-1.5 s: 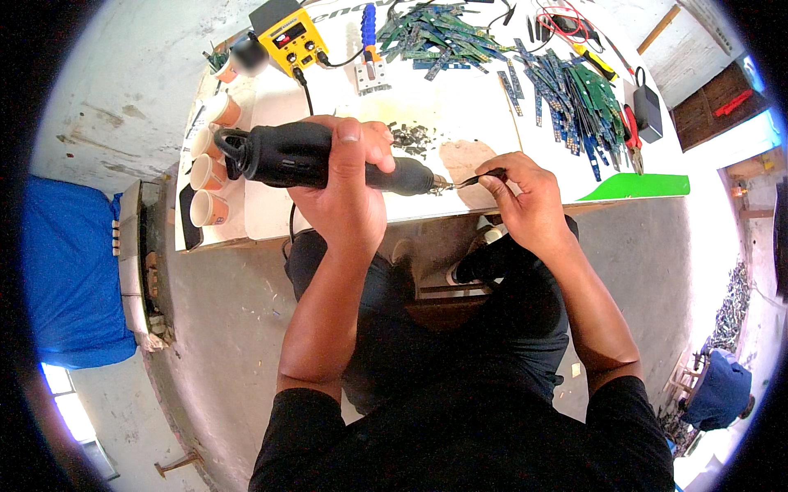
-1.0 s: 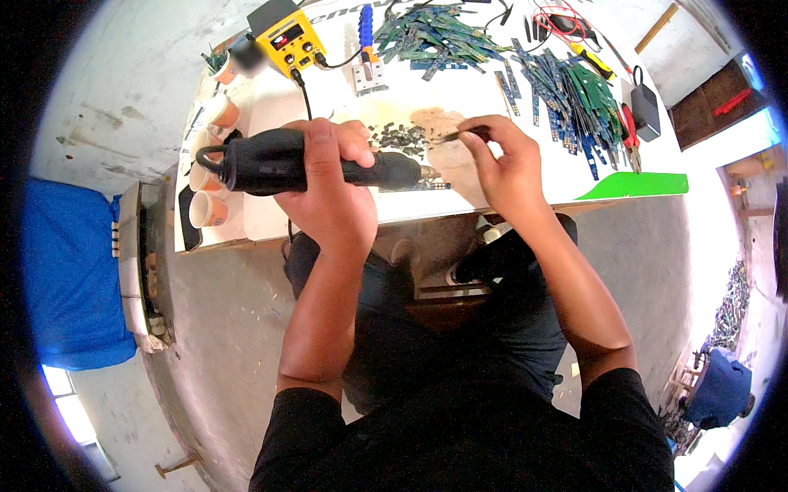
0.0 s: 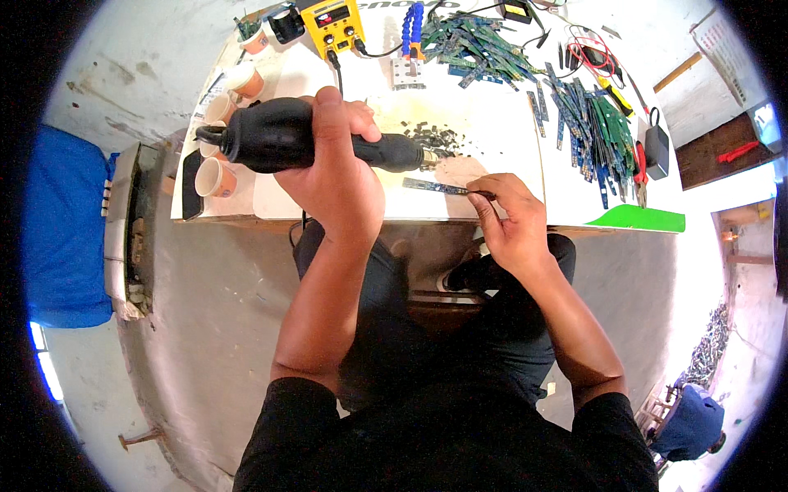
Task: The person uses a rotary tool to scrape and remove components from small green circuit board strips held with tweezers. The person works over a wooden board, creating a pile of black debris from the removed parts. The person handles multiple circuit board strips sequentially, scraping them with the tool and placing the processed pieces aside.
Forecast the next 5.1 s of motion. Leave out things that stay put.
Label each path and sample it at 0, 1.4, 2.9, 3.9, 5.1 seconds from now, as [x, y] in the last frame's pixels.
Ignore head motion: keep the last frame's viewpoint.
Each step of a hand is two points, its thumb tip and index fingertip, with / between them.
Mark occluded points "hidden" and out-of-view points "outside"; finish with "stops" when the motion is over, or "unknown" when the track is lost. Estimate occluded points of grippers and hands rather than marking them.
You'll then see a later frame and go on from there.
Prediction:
black hot air gun: [318, 141] [287, 153] [283, 154] [311, 153] [304, 156]
black tweezers: [478, 193] [474, 186] [513, 154] [632, 128] [618, 128]
dark blue circuit board strip: [436, 187] [432, 187] [471, 162] hidden hidden
left hand: [330, 91]/[328, 111] [304, 101]/[298, 125] [307, 103]/[298, 121] [318, 107]/[318, 120] [297, 118]/[315, 129]
right hand: [479, 198]/[478, 190] [476, 190]/[477, 182] [516, 157]/[514, 149] [626, 130]/[628, 133] [615, 132]/[620, 134]

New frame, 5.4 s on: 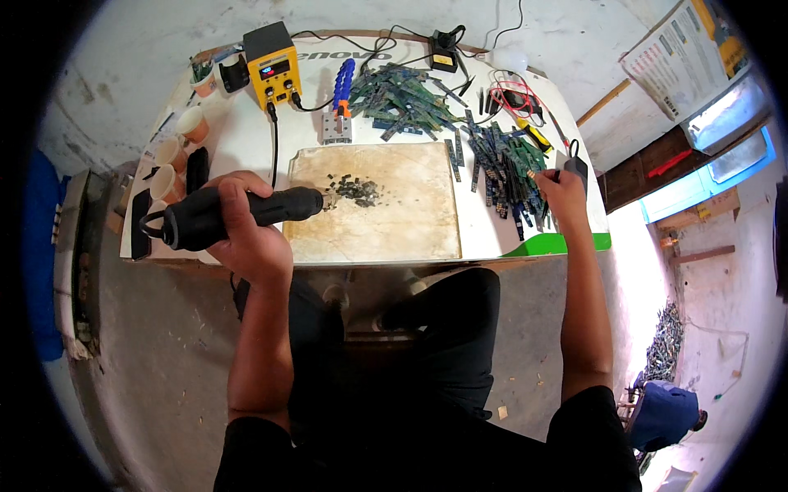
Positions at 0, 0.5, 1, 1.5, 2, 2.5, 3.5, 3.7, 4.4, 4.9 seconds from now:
black hot air gun: [240, 214] [238, 219] [251, 233] [265, 233] [268, 233] [260, 235] [259, 234] [259, 234] [264, 236] [266, 236]
black tweezers: [550, 176] [441, 235] [468, 221] [489, 216] [487, 213] stops
green circuit board strip: [536, 176] [380, 236] stops
left hand: [228, 180]/[247, 193] [208, 190]/[235, 195] [221, 204]/[243, 209] [233, 204]/[256, 210] [234, 204]/[256, 208] [226, 206]/[247, 211] [222, 206]/[245, 211] [222, 206]/[244, 211] [226, 209]/[248, 212] [231, 208]/[252, 211]
right hand: [536, 176]/[538, 183] [421, 234]/[424, 235] [493, 194]/[473, 205] [501, 209]/[488, 211] [491, 212]/[484, 206] [493, 218]/[487, 205] [484, 216]/[481, 203] [483, 216]/[481, 203] unknown

